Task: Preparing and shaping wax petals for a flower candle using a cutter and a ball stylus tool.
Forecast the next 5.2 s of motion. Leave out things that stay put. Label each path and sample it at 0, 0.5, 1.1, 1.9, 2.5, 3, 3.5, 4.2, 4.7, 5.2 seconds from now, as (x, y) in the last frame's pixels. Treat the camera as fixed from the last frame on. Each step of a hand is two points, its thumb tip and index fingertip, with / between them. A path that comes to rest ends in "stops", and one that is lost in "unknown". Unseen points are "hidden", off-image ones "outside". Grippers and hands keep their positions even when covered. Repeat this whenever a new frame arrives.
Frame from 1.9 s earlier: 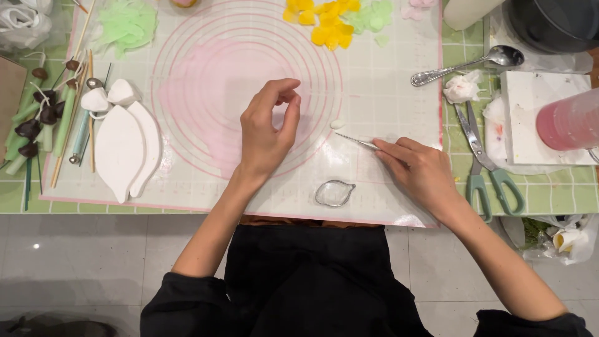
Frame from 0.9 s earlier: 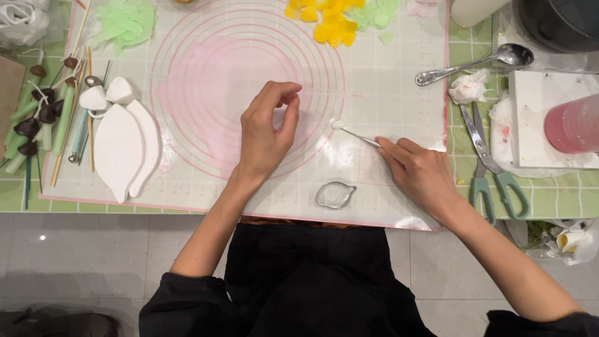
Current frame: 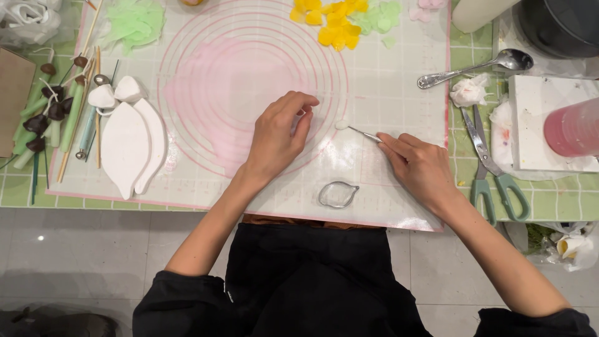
metal stylus tool: (373, 138) (373, 138) (376, 131) (367, 145) (370, 138) (394, 130) (484, 132) (505, 136) (502, 128) (500, 121)
small pale green wax scrap: (341, 124) (341, 124) (341, 124) (341, 124) (340, 118) (352, 82) hidden hidden hidden hidden
left hand: (307, 116)/(313, 105) (331, 136)/(343, 109) (331, 133)/(344, 105) (319, 114)/(328, 92) (338, 125)/(351, 101) (348, 92)/(356, 59) unknown
right hand: (382, 148)/(378, 137) (381, 147)/(377, 136) (385, 142)/(382, 130) (378, 155)/(374, 143) (379, 149)/(376, 137) (401, 142)/(400, 129) (482, 141)/(484, 122) (507, 140)/(505, 131) (508, 135)/(507, 131) (512, 130)/(503, 131)

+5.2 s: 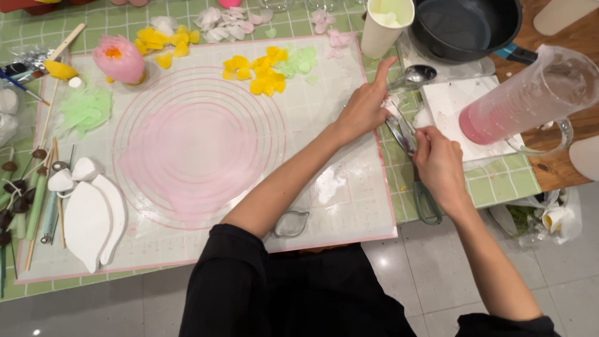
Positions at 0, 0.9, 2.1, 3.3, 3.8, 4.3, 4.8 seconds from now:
metal stylus tool: (410, 126) (409, 131) (427, 141) hidden hidden hidden hidden
metal petal cutter: (291, 224) (291, 224) (291, 224) (286, 229) (389, 146) (379, 176) (389, 167)
white leaf-shaped silicone mold half: (87, 225) (87, 225) (87, 225) (87, 225) (87, 225) (83, 227) (65, 241)
white leaf-shaped silicone mold half: (115, 217) (115, 217) (115, 217) (115, 217) (115, 217) (113, 223) (104, 237)
left hand: (384, 112)/(395, 57) (391, 110)/(389, 60) (395, 104)/(389, 59) (36, 209)/(14, 214) (87, 239)/(40, 234) (96, 238)/(42, 221) (81, 243)/(22, 221)
right hand: (420, 132)/(417, 135) (414, 133)/(415, 128) (434, 148)/(435, 145) (285, 253)/(265, 217) (387, 159)/(384, 132) (388, 154)/(365, 157) (388, 157)/(368, 159)

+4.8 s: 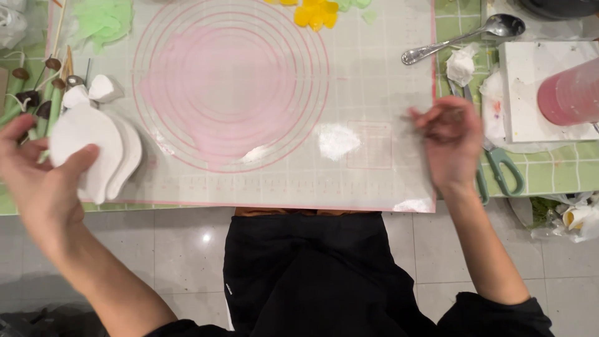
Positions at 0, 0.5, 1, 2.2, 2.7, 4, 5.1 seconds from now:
metal petal cutter: (447, 124) (451, 127) (433, 130) (501, 150) (497, 151) (576, 148) (505, 139)
white leaf-shaped silicone mold half: (86, 150) (370, 117) (362, 128) (490, 112) (487, 116) (567, 116) (469, 120)
white leaf-shaped silicone mold half: (126, 153) (397, 115) (389, 123) (397, 114) (397, 114) (393, 118) (382, 118)
left hand: (102, 155)/(40, 121) (370, 126)/(351, 70) (343, 130)/(336, 82) (506, 110)/(519, 92) (498, 112)/(509, 101) (372, 119)/(374, 118) (400, 170)/(395, 149)
right hand: (455, 111)/(429, 111) (482, 113)/(453, 105) (450, 112)/(431, 107) (487, 137)/(497, 113) (485, 138)/(494, 117) (585, 139)/(580, 126) (495, 135)/(491, 120)

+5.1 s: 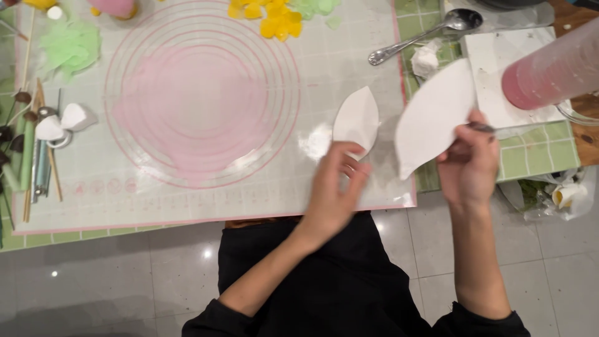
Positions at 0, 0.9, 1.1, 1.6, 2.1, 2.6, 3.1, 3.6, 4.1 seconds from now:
metal petal cutter: (475, 131) (363, 156) (359, 153) (464, 130) (355, 164) (368, 157) (290, 137) (255, 117) (247, 122)
white leaf-shaped silicone mold half: (434, 116) (299, 174) (300, 171) (287, 181) stops
left hand: (370, 172)/(363, 151) (279, 169)/(283, 158) (276, 171)/(283, 162) (174, 174)/(173, 164) (69, 231)/(46, 225) (126, 164)/(120, 172) (251, 170)/(230, 142) (256, 144)/(235, 103) (234, 117)/(231, 105)
right hand: (461, 129)/(456, 114) (353, 155)/(349, 148) (360, 155)/(351, 146) (431, 127)/(448, 124) (331, 166)/(354, 154) (343, 158)/(362, 149) (296, 105)/(254, 121) (280, 102)/(246, 106) (261, 115)/(251, 109)

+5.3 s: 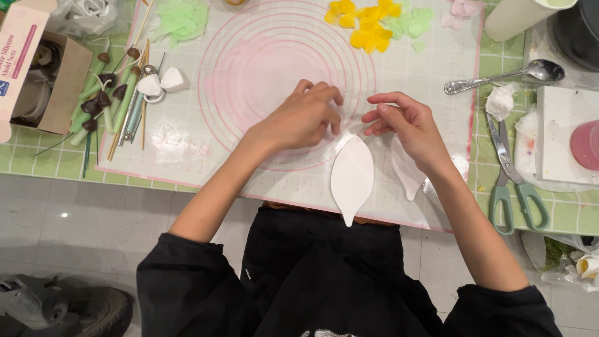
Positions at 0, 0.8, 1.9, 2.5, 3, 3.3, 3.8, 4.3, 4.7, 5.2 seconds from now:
metal petal cutter: (328, 124) (316, 119) (315, 119) (316, 120) (315, 118) (314, 118) (283, 122) (286, 131) (289, 133) (295, 136)
left hand: (319, 132)/(323, 135) (313, 148)/(321, 103) (314, 142)/(322, 100) (312, 144)/(322, 105) (313, 144)/(322, 100) (307, 144)/(319, 100) (282, 149)/(285, 100) (286, 156)/(288, 112) (289, 161)/(291, 116) (291, 160)/(292, 121)
right hand: (381, 107)/(368, 102) (324, 136)/(326, 102) (322, 135)/(328, 104) (360, 107)/(353, 94) (357, 111)/(352, 93) (358, 111)/(352, 93) (350, 115)/(350, 95) (321, 140)/(322, 112) (318, 140)/(316, 114) (303, 149)/(301, 126)

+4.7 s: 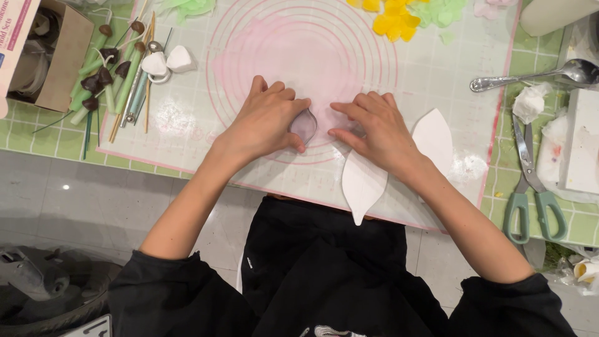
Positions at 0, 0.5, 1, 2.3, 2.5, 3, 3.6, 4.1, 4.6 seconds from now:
metal petal cutter: (302, 126) (308, 129) (310, 126) (277, 120) (261, 128) (274, 99) (342, 76) stops
left hand: (301, 156)/(306, 108) (303, 155)/(306, 113) (303, 154)/(304, 116) (282, 152)/(277, 95) (265, 158)/(263, 106) (271, 123)/(272, 74) (340, 100)/(345, 57) (344, 103)/(340, 59) (340, 98)/(340, 58)
right hand: (333, 136)/(334, 108) (317, 145)/(316, 120) (319, 142)/(324, 124) (345, 156)/(373, 86) (346, 155)/(373, 85) (354, 145)/(377, 96) (369, 99)/(367, 71) (357, 96)/(354, 68) (360, 85)/(353, 62)

